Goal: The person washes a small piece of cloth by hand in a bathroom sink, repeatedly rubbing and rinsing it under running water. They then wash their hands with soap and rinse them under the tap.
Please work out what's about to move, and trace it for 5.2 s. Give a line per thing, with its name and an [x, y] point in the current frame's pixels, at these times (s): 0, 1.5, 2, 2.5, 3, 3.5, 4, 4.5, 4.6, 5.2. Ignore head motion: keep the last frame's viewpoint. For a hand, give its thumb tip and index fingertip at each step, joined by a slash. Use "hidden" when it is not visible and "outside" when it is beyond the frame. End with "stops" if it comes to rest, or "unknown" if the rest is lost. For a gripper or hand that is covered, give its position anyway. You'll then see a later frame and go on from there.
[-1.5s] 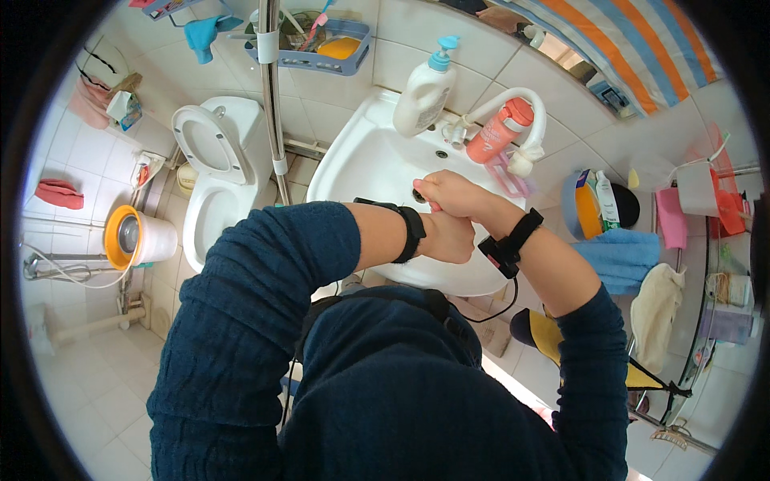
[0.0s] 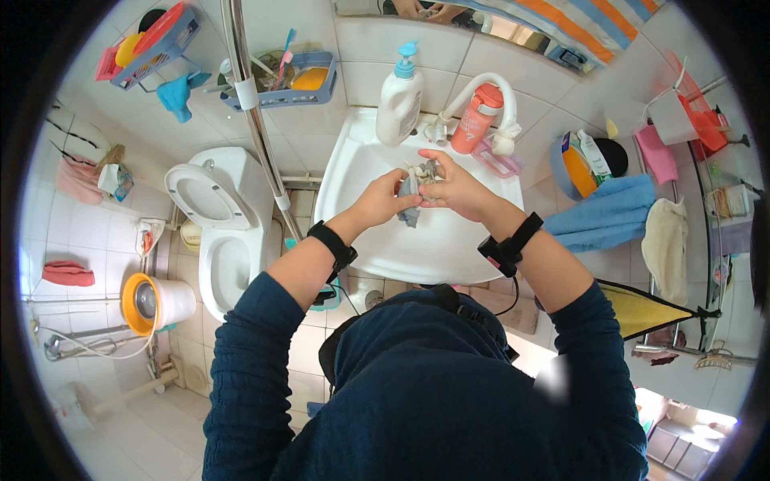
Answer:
grey sock with cream cuff: [410, 198] [396, 172] [423, 171] [422, 182] [422, 184] [421, 196] [417, 184] [405, 181] [408, 184] [429, 189]
grey sock with cream cuff: hidden [459, 165] [448, 203] [452, 176] [451, 190] [453, 196] [447, 202] [473, 216] [469, 215] [461, 206]
left hand: [417, 198]/[410, 182] [390, 143]/[399, 153] [419, 155]/[427, 151] [424, 154]/[432, 155] [414, 153]/[426, 157] [429, 166]/[431, 169] [416, 160]/[417, 163] [398, 156]/[407, 156] [399, 155]/[409, 155] [424, 196]/[427, 183]
right hand: [422, 188]/[421, 156] [454, 170]/[456, 152] [451, 158]/[450, 152] [443, 160]/[447, 160] [447, 163]/[457, 159] [441, 172]/[444, 162] [452, 170]/[454, 168] [458, 181]/[461, 176] [458, 181]/[460, 177] [439, 159]/[437, 170]

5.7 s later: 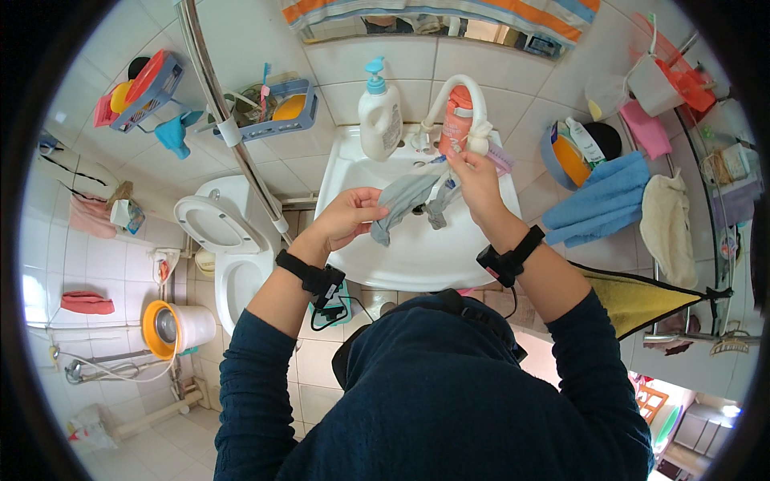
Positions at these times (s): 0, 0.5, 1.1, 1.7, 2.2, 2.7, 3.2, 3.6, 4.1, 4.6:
grey sock with cream cuff: [407, 196] [392, 201] [402, 214] [393, 200] [383, 190] [356, 195] [311, 268] [272, 334] [249, 374] [230, 412]
grey sock with cream cuff: [439, 204] [438, 204] [428, 191] [417, 176] [413, 190] [402, 209] [329, 271] [293, 327] [264, 378] [248, 406]
left hand: [388, 206]/[390, 202] [379, 207]/[380, 191] [410, 194]/[417, 189] [395, 187]/[403, 181] [399, 204]/[402, 182] [361, 199]/[369, 188] [308, 281]/[302, 253] [282, 367]/[285, 363] [265, 446]/[270, 436] [256, 457]/[260, 449]
right hand: [448, 153]/[447, 166] [439, 162]/[436, 173] [417, 159]/[411, 153] [424, 173]/[410, 149] [419, 178]/[404, 157] [400, 189]/[391, 171] [305, 250]/[303, 242] [262, 331]/[263, 322] [234, 366]/[232, 361] [215, 398]/[215, 395]

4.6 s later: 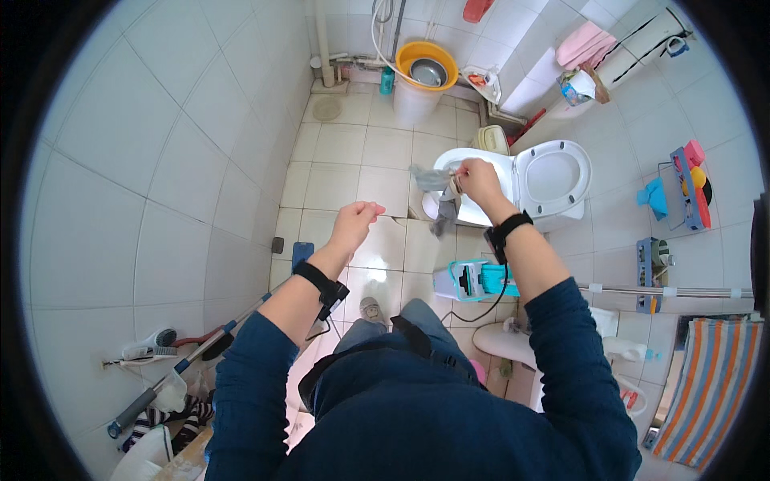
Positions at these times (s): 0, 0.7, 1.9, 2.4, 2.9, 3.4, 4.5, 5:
grey sock with cream cuff: [431, 180] [415, 141] [447, 24] outside [535, 7] stops
left hand: [374, 204]/[383, 211] [363, 141]/[369, 151] [447, 23]/[452, 16] [473, 22]/[475, 21] [478, 26]/[479, 28] [482, 38]/[482, 43] [527, 250]/[517, 255] [544, 346]/[535, 347]
right hand: [461, 173]/[461, 173] [423, 122]/[428, 121] [457, 17]/[459, 20] outside [546, 3]/[552, 5] [530, 20]/[532, 18] [432, 319]/[432, 324] [457, 457]/[461, 427]

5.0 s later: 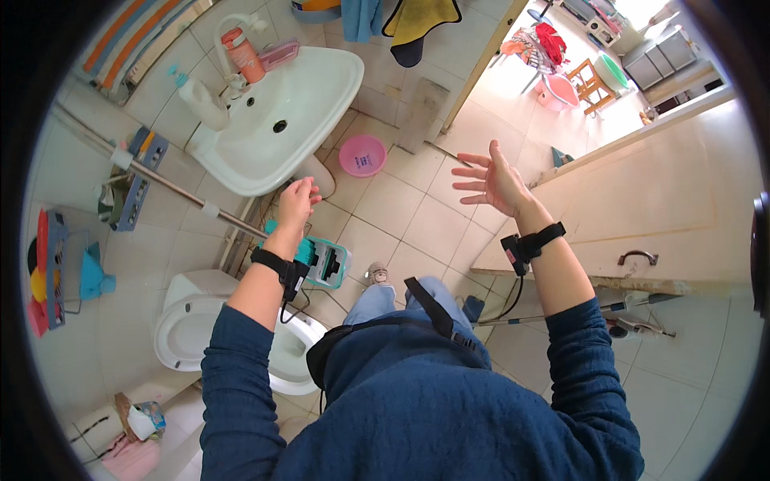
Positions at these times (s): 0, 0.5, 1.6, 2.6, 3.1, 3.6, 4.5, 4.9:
left hand: [307, 180]/[314, 181] [288, 118]/[287, 124] [243, 97]/[244, 110] [264, 67]/[274, 63] [272, 67]/[284, 67] [275, 88]/[271, 90] [266, 73]/[279, 71] [264, 86]/[255, 102]
right hand: [493, 142]/[458, 160] [409, 84]/[406, 83] [266, 72]/[264, 76] [265, 67]/[264, 77] [267, 71]/[268, 77] [262, 77]/[260, 79] [269, 69]/[268, 77] [277, 92]/[277, 94]

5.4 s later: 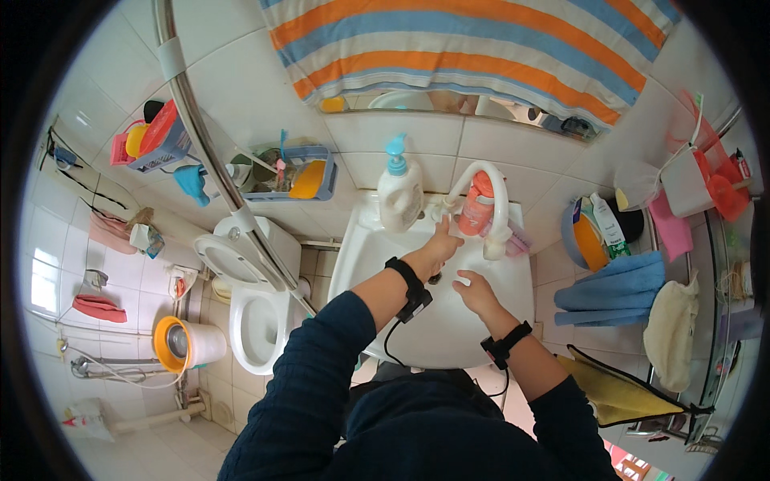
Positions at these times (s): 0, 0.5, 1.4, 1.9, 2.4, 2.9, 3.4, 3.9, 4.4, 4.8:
orange soap box lid: [307, 180] [307, 180] [307, 178] [308, 173] [307, 158] [301, 171] stops
left hand: [461, 241]/[439, 217] [366, 243]/[342, 223] [330, 218]/[311, 188] [330, 200]/[307, 173] [332, 211]/[305, 180] [327, 214]/[304, 181] [315, 208]/[300, 182] stops
right hand: [453, 283]/[459, 273] [387, 252]/[400, 232] [316, 194]/[321, 171] [317, 181]/[319, 170] [315, 162]/[325, 150] [314, 176]/[315, 177] [313, 189]/[314, 186] [309, 184]/[316, 184] [307, 187]/[315, 182] [307, 190]/[314, 185]

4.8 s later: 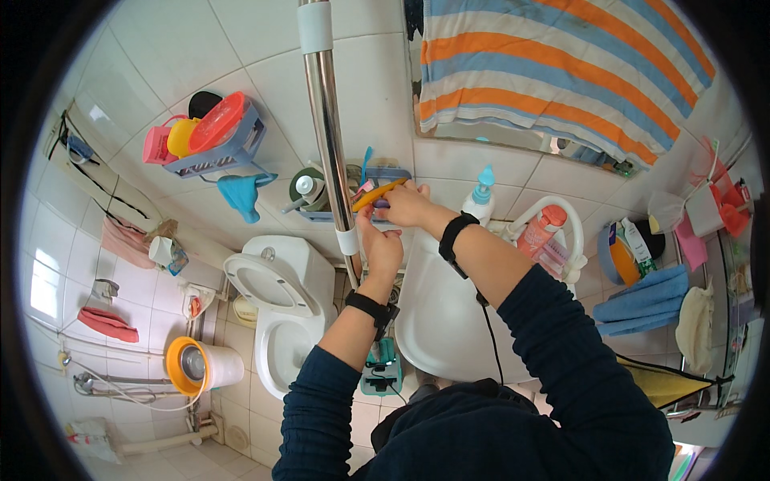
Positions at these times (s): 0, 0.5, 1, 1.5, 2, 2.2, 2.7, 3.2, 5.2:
purple soap bar: [381, 204] [409, 193] hidden hidden hidden hidden hidden hidden hidden
left hand: [388, 231]/[368, 204] [395, 225]/[392, 220] [454, 237]/[473, 236] [458, 236]/[489, 240] [462, 235]/[491, 239] [469, 240]/[499, 245] [458, 240]/[495, 243] [454, 242]/[492, 246] [408, 237]/[372, 217]
right hand: [378, 213]/[382, 208] [407, 193]/[406, 192] [459, 236]/[453, 228] [473, 252]/[472, 237] [478, 270]/[476, 248] [479, 264]/[477, 243] [476, 268]/[479, 243] [467, 275]/[465, 252] [405, 206]/[395, 196]

